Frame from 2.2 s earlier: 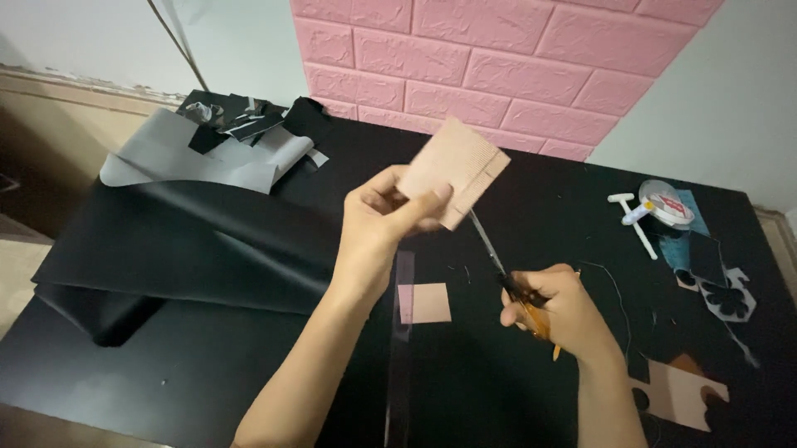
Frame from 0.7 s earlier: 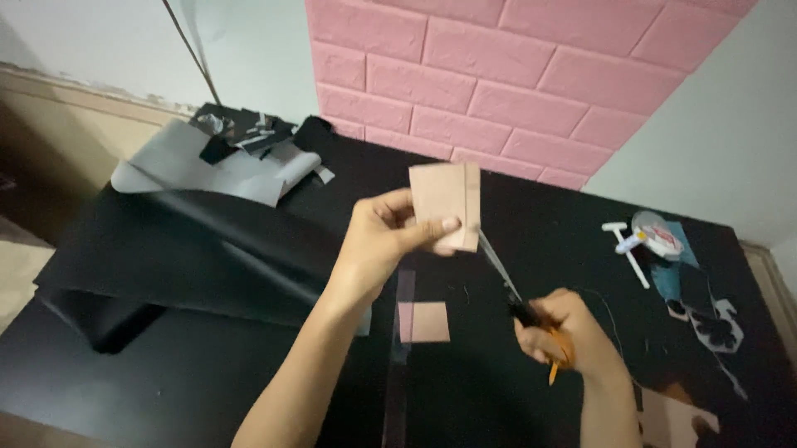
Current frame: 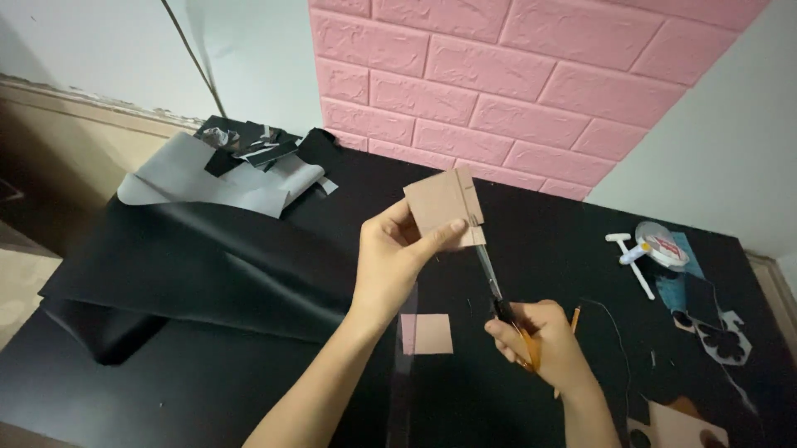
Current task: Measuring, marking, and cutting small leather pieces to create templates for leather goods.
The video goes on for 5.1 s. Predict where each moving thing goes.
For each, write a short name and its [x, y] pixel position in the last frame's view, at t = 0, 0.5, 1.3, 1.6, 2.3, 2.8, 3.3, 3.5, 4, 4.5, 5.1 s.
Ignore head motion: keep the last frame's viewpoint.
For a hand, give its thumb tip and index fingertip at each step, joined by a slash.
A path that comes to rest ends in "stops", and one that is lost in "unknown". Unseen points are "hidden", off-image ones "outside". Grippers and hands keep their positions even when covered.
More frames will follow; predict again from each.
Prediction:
orange-handled scissors: [499, 302] [493, 302] [486, 303] stops
left hand: [458, 226]/[452, 192] [453, 222]/[448, 191] [452, 222]/[447, 206] [452, 222]/[449, 205] [454, 222]/[449, 206] [454, 221]/[451, 210] [454, 222]/[446, 200] [464, 228]/[459, 206] stops
right hand: [485, 327]/[499, 343] [477, 325]/[495, 343] [467, 325]/[479, 345] [463, 322]/[470, 338] [460, 320]/[469, 336] [461, 319]/[474, 338] [462, 323]/[466, 332] [467, 319]/[472, 335] [470, 319]/[478, 337] [469, 320]/[474, 329] [466, 321]/[480, 341]

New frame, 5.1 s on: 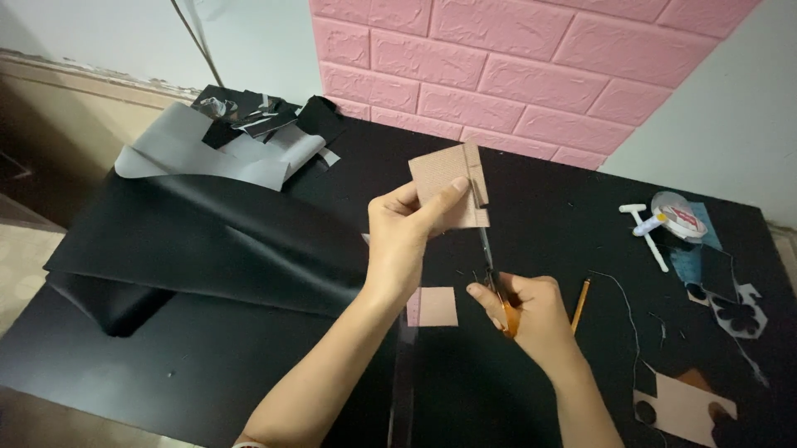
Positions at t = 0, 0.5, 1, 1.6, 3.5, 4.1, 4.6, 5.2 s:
notched brown leather piece: [450, 185] [462, 194] [461, 194] [461, 194] [476, 221] [434, 330] [364, 326] [443, 313]
orange-handled scissors: [492, 270] [499, 271] [497, 270] [493, 270] [757, 321] [796, 442] [769, 414] [518, 310]
left hand: [459, 188]/[464, 176] [490, 184]/[479, 183] [468, 197]/[470, 176] [470, 195]/[473, 183] [485, 211]/[491, 197] [434, 323]/[451, 295] [363, 340]/[344, 283] [446, 314]/[443, 292]
right hand: [471, 294]/[485, 313] [471, 288]/[489, 318] [476, 296]/[478, 294] [470, 296]/[480, 311] [743, 269]/[749, 286] [740, 442]/outside [718, 410]/[732, 436] [515, 335]/[533, 327]

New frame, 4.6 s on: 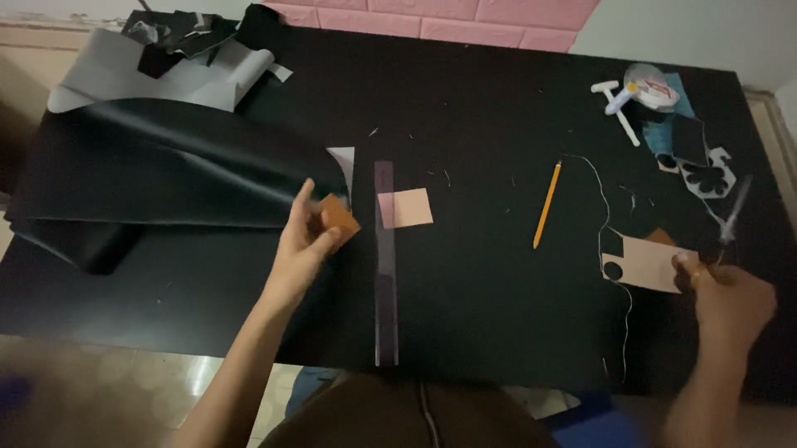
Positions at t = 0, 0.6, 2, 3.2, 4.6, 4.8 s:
notched brown leather piece: [336, 220] [416, 205] [461, 153] [452, 170] stops
plain beige leather rectangle: [406, 208] hidden [461, 133] [451, 153] stops
orange-handled scissors: [724, 246] [487, 186] [454, 144] stops
left hand: [336, 231]/[310, 182] [418, 204]/[414, 185] [447, 160]/[443, 145] [430, 162]/[434, 163] [431, 167]/[438, 168] [431, 168]/[440, 168]
right hand: [679, 254]/[692, 276] [486, 211]/[504, 205] [475, 147]/[470, 157] [466, 165]/[470, 163] [471, 161]/[470, 161] [472, 164]/[473, 161]

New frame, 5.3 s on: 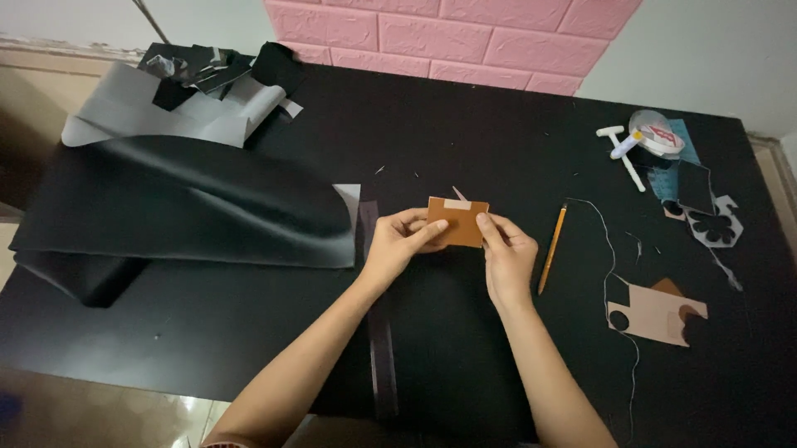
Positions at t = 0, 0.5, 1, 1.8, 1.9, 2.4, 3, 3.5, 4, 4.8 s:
notched brown leather piece: [457, 224] [453, 226] [453, 226] [469, 222] [469, 220] [464, 223] [471, 210] [461, 214] [460, 213] [424, 200]
plain beige leather rectangle: [457, 205] [453, 207] [453, 207] [483, 232] [485, 233] [470, 239] [471, 233] [462, 234] [459, 232] [426, 219]
left hand: [451, 223]/[448, 213] [443, 225]/[443, 219] [443, 225]/[442, 223] [472, 209]/[469, 209] [471, 202]/[469, 199] [471, 210]/[465, 197] [460, 195]/[460, 193] [448, 196]/[448, 196] [466, 210]/[461, 206] [428, 197]/[425, 197]
right hand: [473, 212]/[473, 210] [470, 214]/[469, 210] [472, 214]/[471, 210] [485, 202]/[487, 200] [490, 203]/[492, 204] [482, 195]/[490, 194] [488, 189]/[495, 187] [475, 192]/[482, 190] [476, 196]/[484, 191] [494, 229]/[504, 231]

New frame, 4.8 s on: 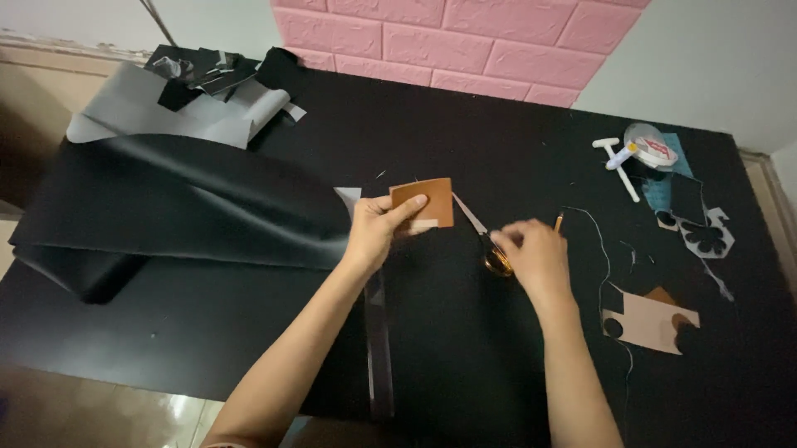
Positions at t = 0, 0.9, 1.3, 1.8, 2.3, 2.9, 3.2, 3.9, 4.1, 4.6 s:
notched brown leather piece: [423, 204] [396, 191] stops
plain beige leather rectangle: [425, 223] [404, 209] stops
orange-handled scissors: [483, 235] [447, 234] [436, 239] stops
left hand: [427, 201]/[424, 202] [398, 186]/[398, 188] stops
right hand: [491, 235]/[500, 237] [449, 249]/[443, 264] [430, 272]/[442, 283] [430, 271]/[444, 285] [431, 271]/[447, 286] [431, 271]/[445, 284] [430, 272]/[446, 286] [430, 268]/[448, 284] [431, 268]/[449, 285] [438, 269]/[442, 279]

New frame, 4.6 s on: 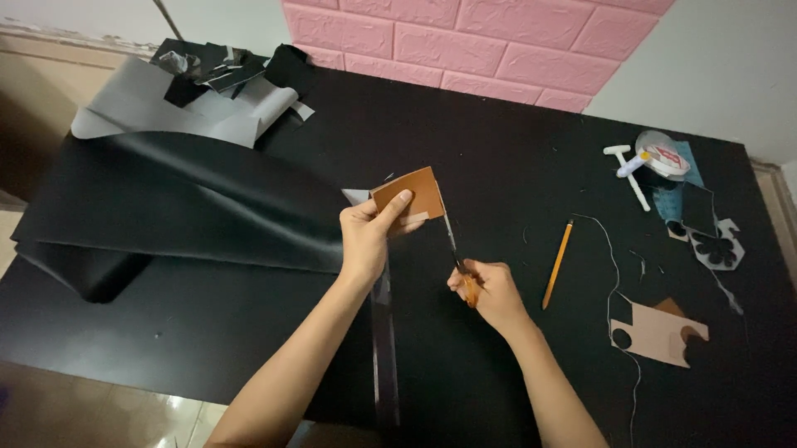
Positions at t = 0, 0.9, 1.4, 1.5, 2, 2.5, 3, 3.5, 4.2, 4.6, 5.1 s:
notched brown leather piece: [408, 198] [412, 200] [423, 208] [423, 208] [422, 208] [426, 212] [426, 212] [420, 206] [378, 229] [354, 274] [400, 274]
plain beige leather rectangle: [415, 217] [418, 219] [428, 228] [428, 228] [427, 228] [431, 232] [432, 232] [426, 225] [389, 248] [363, 295] [409, 296]
orange-handled scissors: [456, 254] [458, 254] [463, 248] [463, 247] [461, 245] [465, 248] [472, 244] [486, 230] [500, 235] stops
left hand: [412, 194]/[412, 191] [416, 196]/[416, 196] [425, 204]/[425, 205] [427, 204]/[427, 206] [426, 204]/[426, 203] [433, 208]/[432, 208] [433, 207]/[432, 207] [423, 203]/[422, 201] [380, 221]/[379, 223] [356, 271]/[358, 273] [401, 268]/[401, 282]
right hand: [448, 276]/[451, 286] [447, 278]/[455, 289] [453, 270]/[459, 284] [452, 272]/[459, 288] [451, 269]/[463, 291] [449, 268]/[461, 290] [454, 264]/[461, 283] [471, 253]/[482, 271] [453, 236]/[474, 224] [462, 234]/[464, 232] [441, 298]/[441, 271]

